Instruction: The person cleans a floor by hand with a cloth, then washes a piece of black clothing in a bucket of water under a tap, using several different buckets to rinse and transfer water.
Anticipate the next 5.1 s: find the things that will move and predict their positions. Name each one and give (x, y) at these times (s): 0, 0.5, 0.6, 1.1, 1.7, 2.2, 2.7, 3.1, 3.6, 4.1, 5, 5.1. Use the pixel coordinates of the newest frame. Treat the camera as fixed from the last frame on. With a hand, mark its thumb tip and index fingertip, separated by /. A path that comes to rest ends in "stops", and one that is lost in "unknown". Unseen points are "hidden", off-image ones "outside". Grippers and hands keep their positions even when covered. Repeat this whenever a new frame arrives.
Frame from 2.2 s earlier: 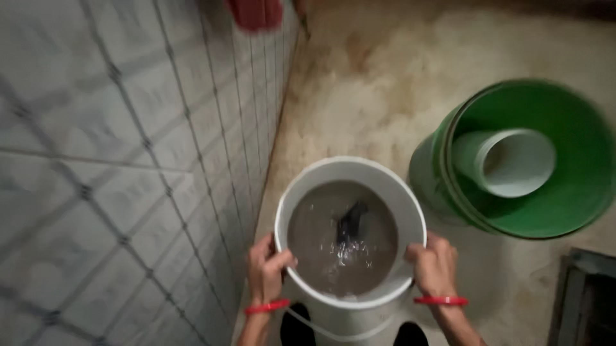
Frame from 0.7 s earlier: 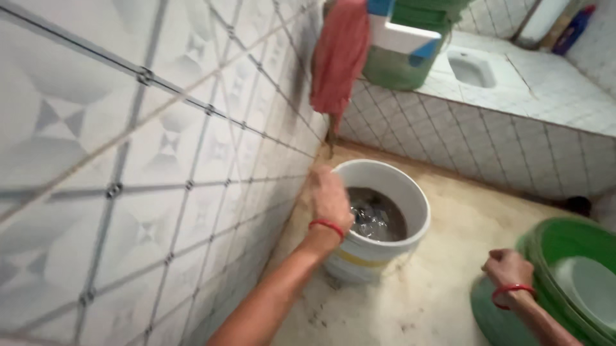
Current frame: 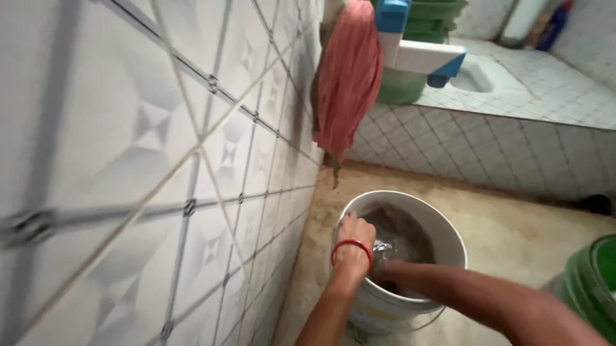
white bucket with yellow label: (399, 261) (421, 291) (421, 291) (421, 291) (421, 291) (421, 291) (406, 276) (422, 245) (421, 221) (426, 221) (431, 217) (433, 217)
black cloth: (431, 275) (430, 196) (433, 183) (437, 202) (438, 189) (565, 204) (480, 308) stops
left hand: (362, 241)/(360, 239) (382, 193)/(384, 183) (379, 190)/(404, 192) (457, 185)/(426, 184) (506, 201)/(477, 180) (471, 228)/(430, 219) (345, 243)/(327, 240) (330, 224)/(331, 220) (384, 250)/(377, 257) (393, 248)/(381, 260) (403, 239)/(390, 253) (404, 239)/(391, 252)
right hand: (382, 280)/(376, 267) (421, 172)/(407, 144) (426, 163)/(418, 142) (421, 198)/(404, 197) (437, 187)/(417, 185) (556, 190)/(547, 202) (430, 330)/(429, 294) (394, 203)/(396, 202) (429, 170)/(438, 177) (435, 184)/(451, 178) (448, 183)/(455, 176) (451, 184)/(456, 177)

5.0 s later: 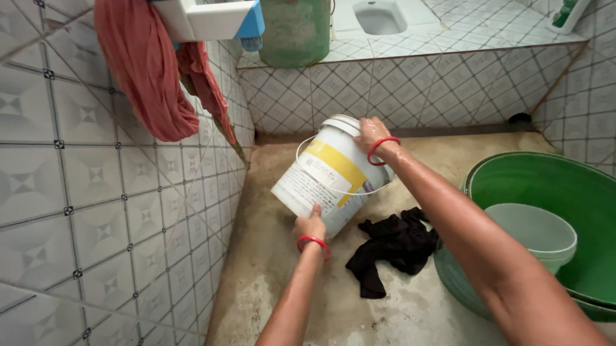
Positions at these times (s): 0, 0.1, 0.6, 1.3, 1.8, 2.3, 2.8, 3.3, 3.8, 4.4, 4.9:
white bucket with yellow label: (332, 177) (334, 177) (342, 178) (376, 152) (338, 179) (276, 216) (282, 211) (281, 211) (287, 203) stops
black cloth: (395, 247) (395, 247) (395, 247) (395, 247) (395, 247) (395, 247) (395, 247) (395, 247) (395, 247) (398, 254) (355, 147)
left hand: (317, 203)/(312, 218) (318, 203)/(313, 217) (321, 199)/(313, 216) (367, 171)/(348, 132) (317, 216)/(309, 216) (243, 223)/(270, 225) (260, 214)/(263, 225) (267, 222)/(267, 231) (267, 209)/(246, 221) (267, 210)/(241, 205) (264, 211)/(248, 212)
right hand: (355, 138)/(362, 129) (359, 138)/(364, 129) (367, 138)/(374, 134) (424, 151)/(428, 149) (375, 158)/(389, 145) (281, 234)/(270, 214) outside outside (245, 16)/(255, 22) (375, 255)/(383, 230) (347, 123)/(373, 103)

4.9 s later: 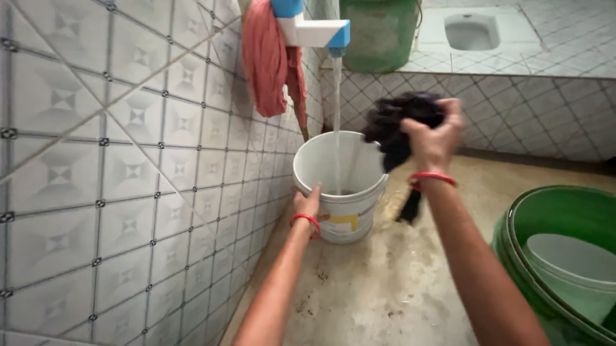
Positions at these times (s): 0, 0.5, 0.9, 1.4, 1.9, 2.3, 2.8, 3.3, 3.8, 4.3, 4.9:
white bucket with yellow label: (341, 186) (336, 186) (336, 186) (336, 186) (336, 186) (336, 186) (336, 186) (336, 186) (336, 186) (336, 186) (350, 196)
black cloth: (402, 133) (343, 187) stops
large stacked green buckets: (560, 264) (560, 264) (560, 264) (602, 304) (572, 258) (569, 194) (489, 80) (501, 82) (589, 223) outside (532, 236)
small white bucket: (572, 271) (572, 271) (570, 275) outside (434, 198) (372, 273) (335, 273) (335, 273) (373, 281) (491, 234) (486, 215)
left hand: (320, 184)/(306, 184) (411, 174)/(389, 143) (593, 313)/(581, 294) (525, 183)/(546, 188) (401, 183)/(396, 175) (397, 281)/(395, 255) (391, 142)/(384, 151) (411, 139)/(390, 141) (373, 247)/(374, 242) (466, 228)/(459, 230) (340, 203)/(332, 203)
right hand: (406, 121)/(434, 107) (527, 170)/(539, 154) outside outside outside outside (445, 98)/(481, 67) (473, 101)/(505, 71) (594, 205)/outside (599, 223)/outside (353, 203)/(369, 210)

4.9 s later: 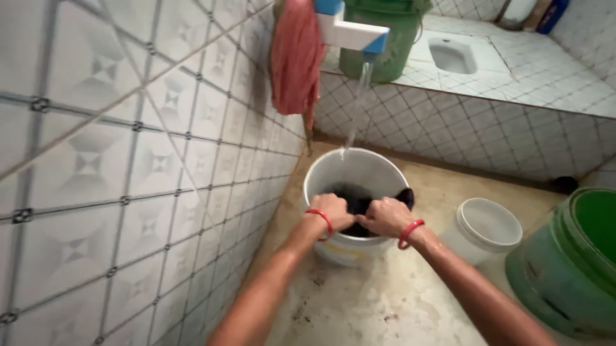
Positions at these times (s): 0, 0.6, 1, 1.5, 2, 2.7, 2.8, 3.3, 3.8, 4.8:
black cloth: (360, 210) (338, 169) (342, 124) (339, 158) (360, 160) (348, 200) (348, 200) (348, 200) (340, 208) (370, 146)
left hand: (347, 213)/(337, 212) (337, 195)/(331, 164) (325, 152)/(324, 147) (339, 125)/(352, 112) (344, 157)/(336, 123) (373, 78)/(379, 77) (384, 71)/(389, 72) (327, 185)/(329, 179) (330, 206)/(332, 194) (345, 143)/(329, 105)
right hand: (360, 213)/(374, 221) (392, 123)/(389, 117) (400, 70)/(400, 73) (347, 156)/(345, 173) (349, 113)/(346, 117) (368, 146)/(358, 124) (360, 179)/(349, 157) (355, 188)/(351, 184) (348, 234)/(345, 230) (400, 101)/(395, 91)

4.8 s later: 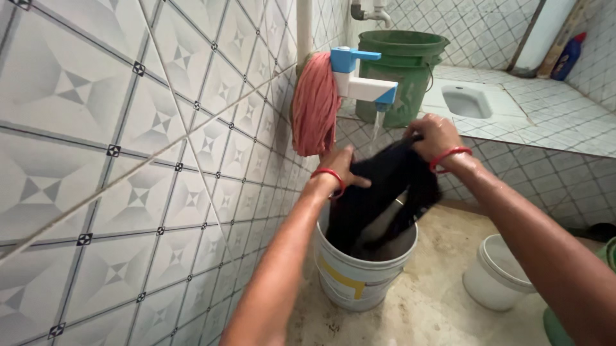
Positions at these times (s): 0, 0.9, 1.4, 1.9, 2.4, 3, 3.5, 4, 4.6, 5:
black cloth: (383, 190) (377, 192) (401, 127) (366, 187) (371, 141) (362, 139) (371, 150) (427, 154) (435, 150) (441, 153)
left hand: (361, 184)/(346, 148) (380, 152)/(376, 139) (386, 198)/(377, 195) (366, 162)/(373, 152) (394, 198)/(376, 162) (375, 157)/(388, 172) (391, 178)/(384, 177) (337, 242)/(341, 236) (363, 248)/(366, 235) (355, 241)/(359, 235)
right hand: (414, 145)/(409, 135) (377, 178)/(376, 142) (447, 111)/(444, 107) (358, 196)/(362, 169) (379, 129)/(382, 121) (398, 135)/(366, 126) (363, 143)/(369, 130) (436, 122)/(469, 110) (441, 116)/(484, 96) (439, 123)/(478, 102)

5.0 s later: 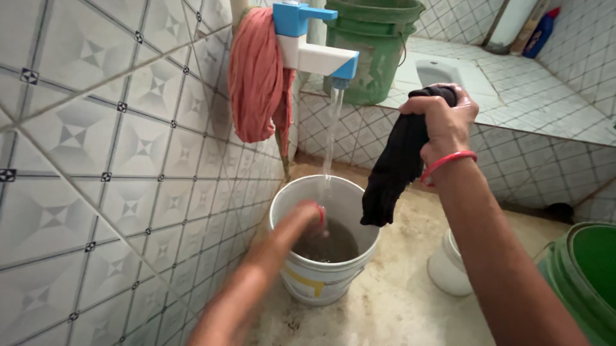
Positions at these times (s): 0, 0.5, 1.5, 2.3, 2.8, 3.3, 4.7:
black cloth: (400, 156) (364, 151) (364, 168) (326, 159) (339, 149) (326, 154) (334, 147)
left hand: (316, 234)/(321, 227) (338, 163)/(355, 147) (367, 184)/(370, 136) (312, 143)/(324, 141) (335, 119)/(330, 108) (312, 126)/(331, 128) (349, 132)/(327, 119)
right hand: (406, 107)/(452, 83) (371, 99)/(390, 81) (353, 163)/(330, 158) (313, 139)/(318, 130) (355, 124)/(337, 123) (322, 122)/(334, 132) (356, 122)/(343, 122)

